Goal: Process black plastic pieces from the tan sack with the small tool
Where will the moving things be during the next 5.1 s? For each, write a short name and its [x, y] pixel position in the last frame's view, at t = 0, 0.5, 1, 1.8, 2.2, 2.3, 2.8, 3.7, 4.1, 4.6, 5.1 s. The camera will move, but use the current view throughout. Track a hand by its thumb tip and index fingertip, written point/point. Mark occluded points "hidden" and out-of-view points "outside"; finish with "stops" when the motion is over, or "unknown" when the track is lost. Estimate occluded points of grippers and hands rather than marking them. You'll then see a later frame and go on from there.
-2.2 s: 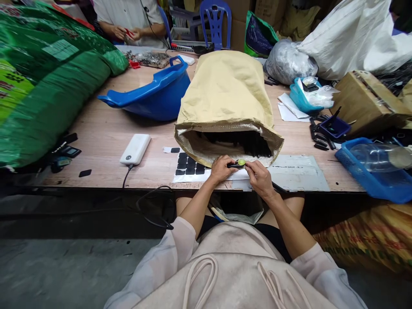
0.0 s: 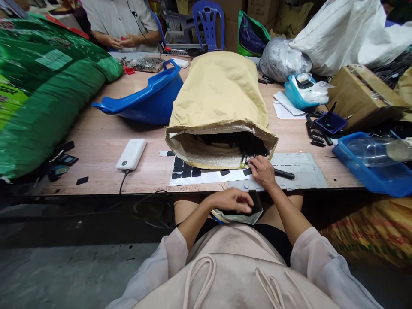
small mallet with yellow tip and black handle: [268, 169] [268, 169] [269, 169] [269, 172] [258, 175] [258, 175] [260, 175] [270, 170] stops
black plastic piece: hidden hidden [233, 156] [234, 166] [233, 166] [233, 166] [234, 165] [232, 167] [238, 184] hidden hidden
left hand: [249, 207]/[251, 203] [234, 142]/[233, 144] [231, 159]/[231, 155] [232, 170]/[233, 164] [233, 169]/[234, 164] [233, 168]/[234, 163] [233, 168]/[235, 164] [229, 170]/[230, 166] [239, 190]/[238, 186] [240, 217]/[243, 208] [237, 142]/[238, 143]
right hand: [250, 163]/[247, 162] [250, 163]/[248, 161] [251, 163]/[248, 161] [252, 163]/[249, 158] [242, 166]/[238, 162] [242, 166]/[237, 161] [244, 166]/[239, 160] [252, 162]/[249, 160] stops

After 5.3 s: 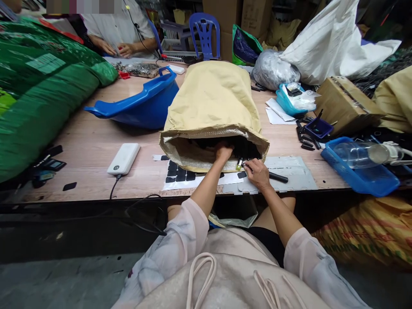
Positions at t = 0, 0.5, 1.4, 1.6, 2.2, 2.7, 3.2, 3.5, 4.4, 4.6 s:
small mallet with yellow tip and black handle: [263, 172] [264, 173] [250, 178] [250, 180] [261, 175] [263, 170] stops
black plastic piece: hidden [228, 170] [228, 169] [226, 168] [229, 169] [228, 173] [227, 172] [243, 218] hidden hidden
left hand: [232, 147]/[231, 147] [227, 173]/[226, 169] [230, 172]/[227, 169] [229, 172]/[228, 169] [229, 173]/[228, 169] [228, 174]/[228, 172] [227, 172]/[227, 173] [237, 214]/[238, 213] [229, 145]/[227, 150] [226, 154]/[223, 156]
right hand: [246, 166]/[243, 164] [246, 165]/[244, 164] [235, 169]/[230, 163] [234, 170]/[229, 165] [244, 163]/[241, 158] [245, 165]/[243, 163] stops

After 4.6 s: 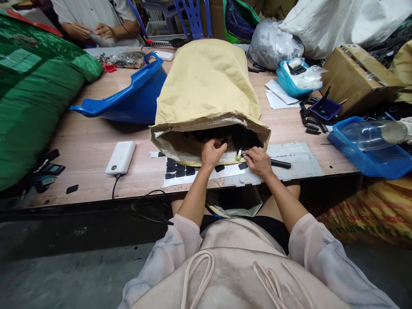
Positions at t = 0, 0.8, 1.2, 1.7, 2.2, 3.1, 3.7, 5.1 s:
small mallet with yellow tip and black handle: [265, 160] [262, 168] [254, 178] [262, 175] [267, 162] stops
black plastic piece: [220, 143] [228, 167] [225, 167] [228, 167] [227, 168] [227, 167] [227, 168] hidden
left hand: [225, 145]/[222, 147] [229, 170]/[229, 165] [230, 169]/[229, 165] [230, 169]/[230, 165] [223, 173]/[228, 166] [226, 170]/[228, 166] [226, 169]/[227, 166] [235, 137]/[233, 137]
right hand: [245, 155]/[243, 154] [243, 161]/[238, 157] [236, 169]/[230, 165] [243, 165]/[238, 161] [247, 158]/[244, 156] stops

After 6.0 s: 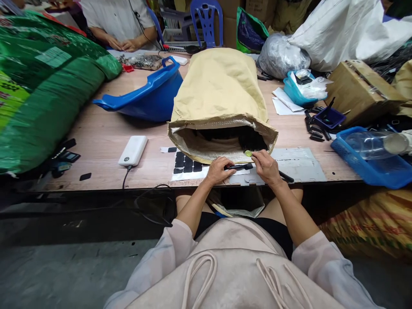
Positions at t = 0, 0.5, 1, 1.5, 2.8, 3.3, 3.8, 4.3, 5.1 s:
small mallet with yellow tip and black handle: [270, 167] [260, 176] [267, 177] [270, 162] [269, 162] [268, 163] [269, 162] [270, 163] [262, 173]
left hand: [234, 170]/[233, 167] [235, 170]/[234, 167] [235, 170]/[234, 167] [235, 170]/[234, 167] [237, 210]/[239, 207] [241, 144]/[239, 146] [232, 164]/[232, 161] [233, 169]/[233, 165] [233, 169]/[234, 165]
right hand: [252, 158]/[248, 154] [242, 167]/[237, 163] [248, 166]/[243, 163] [251, 158]/[248, 157] [250, 159]/[247, 158] [250, 159]/[248, 158] [250, 159]/[248, 158] [251, 158]/[247, 156] [242, 165]/[237, 162]

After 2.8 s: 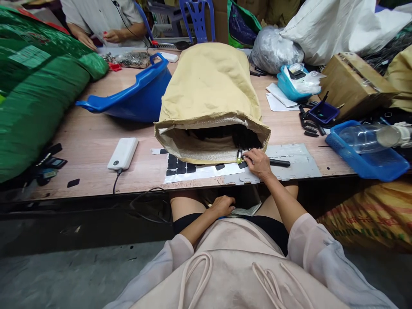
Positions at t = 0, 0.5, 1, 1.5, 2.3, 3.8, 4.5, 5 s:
small mallet with yellow tip and black handle: [264, 159] [264, 160] [264, 159] [265, 160] [257, 171] [261, 161] stops
black plastic piece: hidden hidden [227, 161] [228, 166] [226, 166] [227, 166] [243, 209] hidden
left hand: [234, 209]/[236, 205] [235, 142]/[234, 144] [226, 163]/[227, 159] [228, 168]/[228, 164] [228, 168]/[229, 164] [228, 168]/[227, 165] [242, 210]/[244, 207] [250, 192]/[250, 192]
right hand: [245, 157]/[243, 156] [245, 157]/[243, 156] [245, 157]/[243, 156] [246, 156]/[242, 154] [237, 163]/[232, 161] [241, 157]/[239, 156] stops

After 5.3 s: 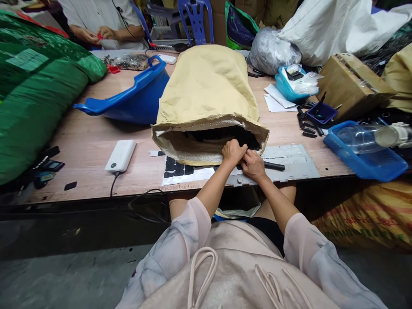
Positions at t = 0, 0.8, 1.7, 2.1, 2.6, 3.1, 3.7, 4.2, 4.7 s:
small mallet with yellow tip and black handle: [261, 163] [260, 162] [253, 174] [258, 173] [262, 162] [261, 160] stops
black plastic piece: hidden [226, 168] [225, 166] [226, 165] [227, 167] [226, 167] [238, 206] hidden hidden
left hand: [244, 145]/[241, 148] [226, 170]/[225, 167] [228, 168]/[227, 165] [227, 168]/[228, 164] [227, 169]/[228, 164] [226, 167]/[227, 165] [236, 207]/[237, 204] [242, 167]/[244, 169] unknown
right hand: [241, 159]/[239, 159] [240, 158]/[239, 158] [233, 166]/[229, 162] [239, 164]/[235, 160] [243, 153]/[240, 151] [241, 155]/[239, 154] stops

